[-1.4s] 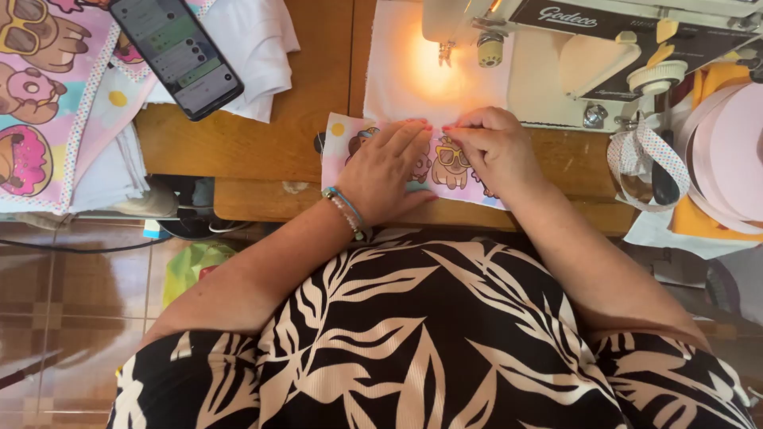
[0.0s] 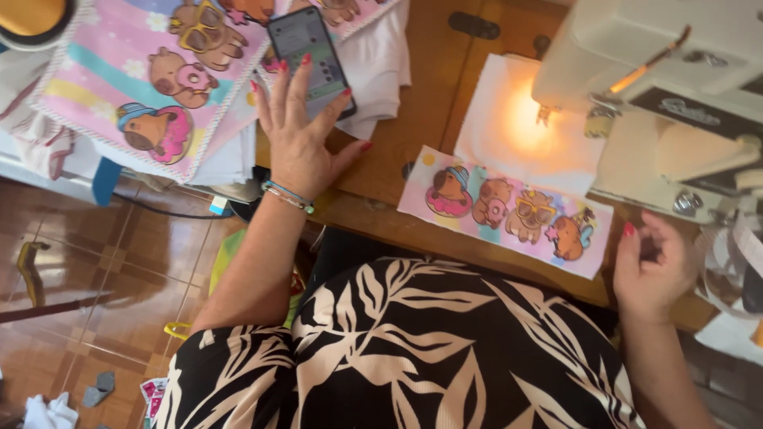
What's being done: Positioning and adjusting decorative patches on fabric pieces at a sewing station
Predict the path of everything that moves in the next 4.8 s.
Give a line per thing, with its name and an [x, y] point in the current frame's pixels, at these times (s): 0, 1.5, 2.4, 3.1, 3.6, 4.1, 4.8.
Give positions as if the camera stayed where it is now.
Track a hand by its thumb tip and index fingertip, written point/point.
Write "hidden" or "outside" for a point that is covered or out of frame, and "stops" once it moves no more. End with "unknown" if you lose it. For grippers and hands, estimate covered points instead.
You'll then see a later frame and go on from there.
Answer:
pink capybara-print fabric strip: [505, 212] [498, 206] [484, 208] [483, 205] [486, 203] [485, 203] [476, 203]
left hand: [368, 137]/[347, 97] [531, 198]/[535, 189] [558, 201]/[557, 194] [557, 196]/[548, 189] [508, 185]/[525, 153] [550, 256]/[564, 209] [551, 262]/[574, 211]
right hand: [637, 231]/[647, 217] [572, 207]/[588, 196] [577, 206]/[587, 203] [575, 203]/[593, 212] [576, 204]/[595, 212] [574, 203]/[594, 212] [762, 249]/outside

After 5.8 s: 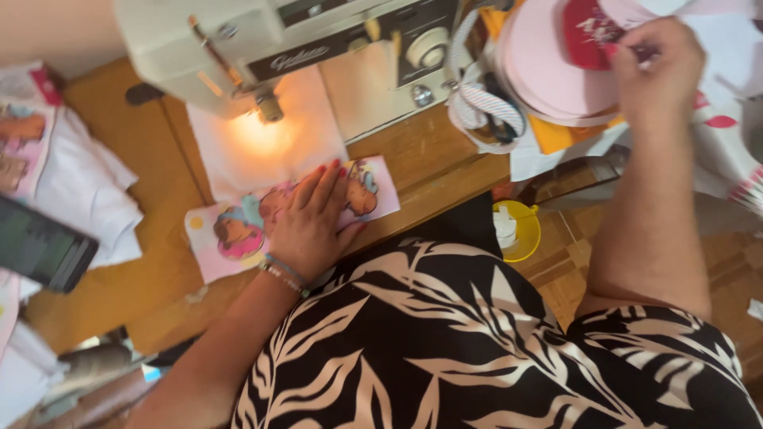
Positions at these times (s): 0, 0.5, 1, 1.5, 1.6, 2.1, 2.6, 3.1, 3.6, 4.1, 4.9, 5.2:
left hand: [362, 222]/[346, 174] [360, 226]/[340, 176] [360, 226]/[340, 175] [358, 231]/[339, 179] [358, 231]/[338, 179] [356, 232]/[336, 177] [359, 231]/[337, 176] [354, 235]/[333, 173] [347, 219]/[325, 177] [344, 221]/[321, 179] [341, 224]/[312, 176] [339, 221]/[312, 177]
right hand: [625, 47]/[623, 45] [619, 36]/[617, 36] [623, 37]/[615, 27] [356, 153]/[350, 143] [349, 151]/[340, 141] [351, 150]/[345, 141] [351, 156]/[345, 157] [353, 159]/[347, 163] [348, 159]/[341, 158] [349, 159]/[342, 160] [346, 163]/[342, 162] [343, 164]/[339, 163]

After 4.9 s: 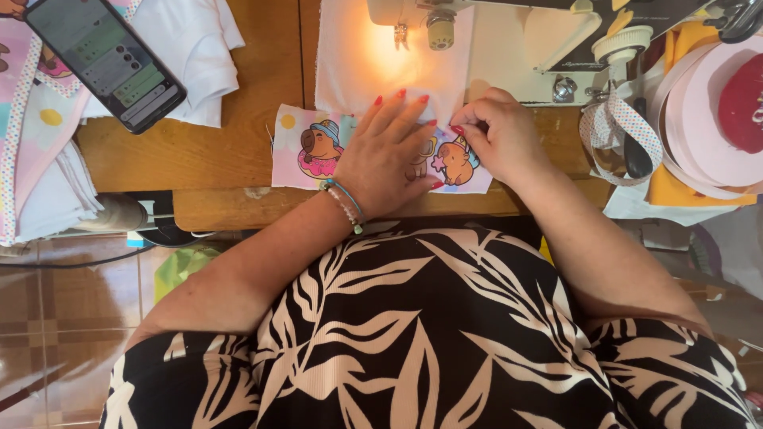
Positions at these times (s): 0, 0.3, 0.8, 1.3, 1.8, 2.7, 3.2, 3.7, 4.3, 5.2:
left hand: [435, 184]/[433, 124] [433, 181]/[431, 125] [432, 178]/[432, 124] [433, 178]/[433, 125] [430, 179]/[432, 121] [427, 126]/[433, 126] [427, 127]/[426, 127] [431, 126]/[431, 126] [431, 131]/[430, 127] [434, 133]/[446, 114]
right hand: [461, 126]/[458, 122] [459, 125]/[456, 122] [462, 125]/[458, 121] [460, 124]/[458, 120] [458, 125]/[455, 122] [463, 126]/[456, 121] [462, 127]/[456, 123] [472, 116]/[457, 99] [453, 122]/[456, 123] [483, 120]/[468, 110]

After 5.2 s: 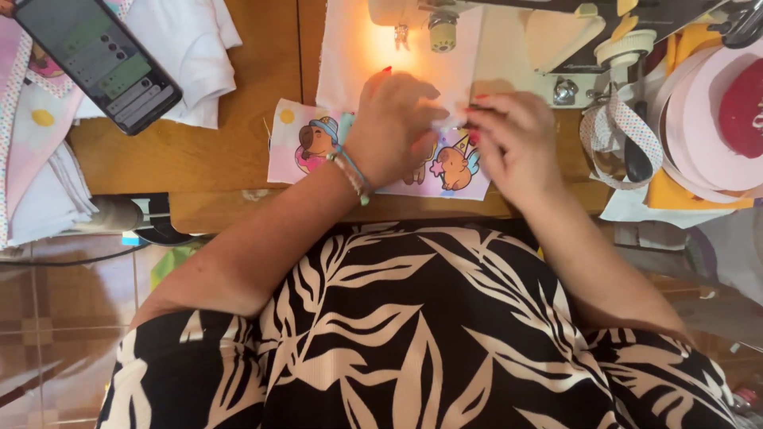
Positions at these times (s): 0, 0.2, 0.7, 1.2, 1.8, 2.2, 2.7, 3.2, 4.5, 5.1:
left hand: [433, 135]/[445, 117] [440, 179]/[451, 126] [428, 170]/[429, 83] [192, 152]/[140, 120] [209, 116]/[141, 64] [192, 128]/[143, 91] [213, 130]/[157, 82] [57, 119]/[9, 70] [128, 108]/[67, 67] [199, 142]/[149, 104]
right hand: [482, 124]/[467, 114] [489, 133]/[471, 115] [485, 119]/[482, 111] [513, 111]/[515, 110] [503, 122]/[508, 114] [507, 120]/[511, 115] [500, 120]/[507, 116] [502, 121]/[508, 115] stops

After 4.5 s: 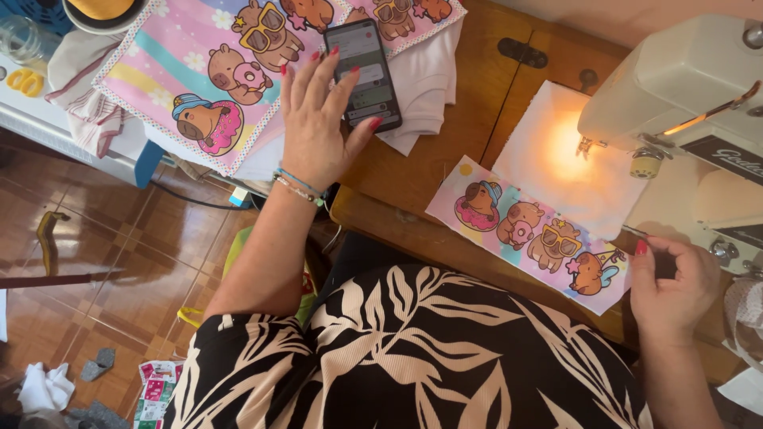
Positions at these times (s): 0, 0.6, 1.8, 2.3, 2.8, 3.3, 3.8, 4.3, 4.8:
left hand: [379, 116]/[357, 75] [402, 158]/[390, 119] [313, 92]/[314, 49] [326, 87]/[334, 44] [321, 81]/[330, 41] [316, 88]/[328, 50] [320, 126]/[333, 90] [328, 136]/[346, 102] [396, 179]/[413, 140]
right hand: [646, 248]/[653, 245] [648, 249]/[655, 245] [648, 246]/[654, 245] [646, 247]/[653, 245] [645, 246]/[652, 243] [646, 246]/[653, 243] [648, 248]/[654, 242] [648, 246]/[655, 244] [659, 239]/[661, 233]

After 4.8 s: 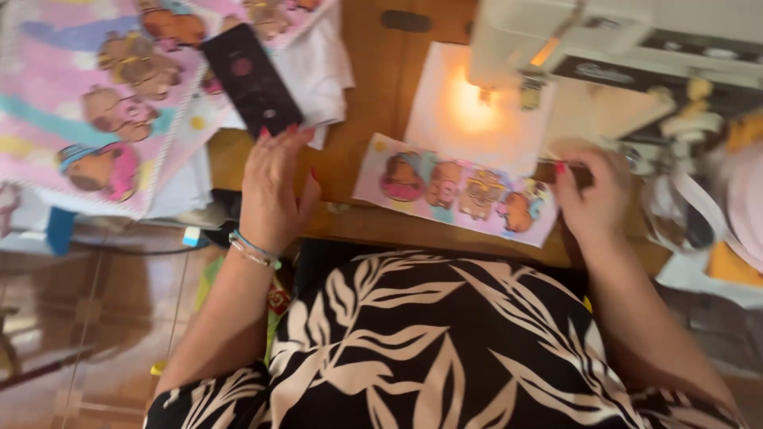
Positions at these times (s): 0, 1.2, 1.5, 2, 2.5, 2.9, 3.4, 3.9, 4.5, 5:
pink capybara-print fabric strip: [457, 189] [441, 164] [440, 160] [441, 154] stops
white fabric piece: [478, 108] [510, 140] [510, 141] [527, 154] [530, 153] [531, 154] [531, 156] [529, 154] stops
left hand: [309, 178]/[311, 137] [470, 168]/[444, 119] [477, 166]/[447, 107] [476, 165]/[466, 108] [476, 167]/[469, 109] [477, 167]/[470, 110] [489, 157]/[486, 104] [495, 148]/[479, 95] [492, 164]/[473, 103] [493, 165]/[474, 105]
right hand: [568, 166]/[567, 161] [533, 144]/[517, 117] [502, 148]/[525, 99] [515, 112]/[537, 116] [495, 92]/[501, 94] [506, 100]/[544, 111] [509, 97]/[516, 80] [510, 97]/[509, 85] [511, 101]/[508, 97] [522, 105]/[515, 108]

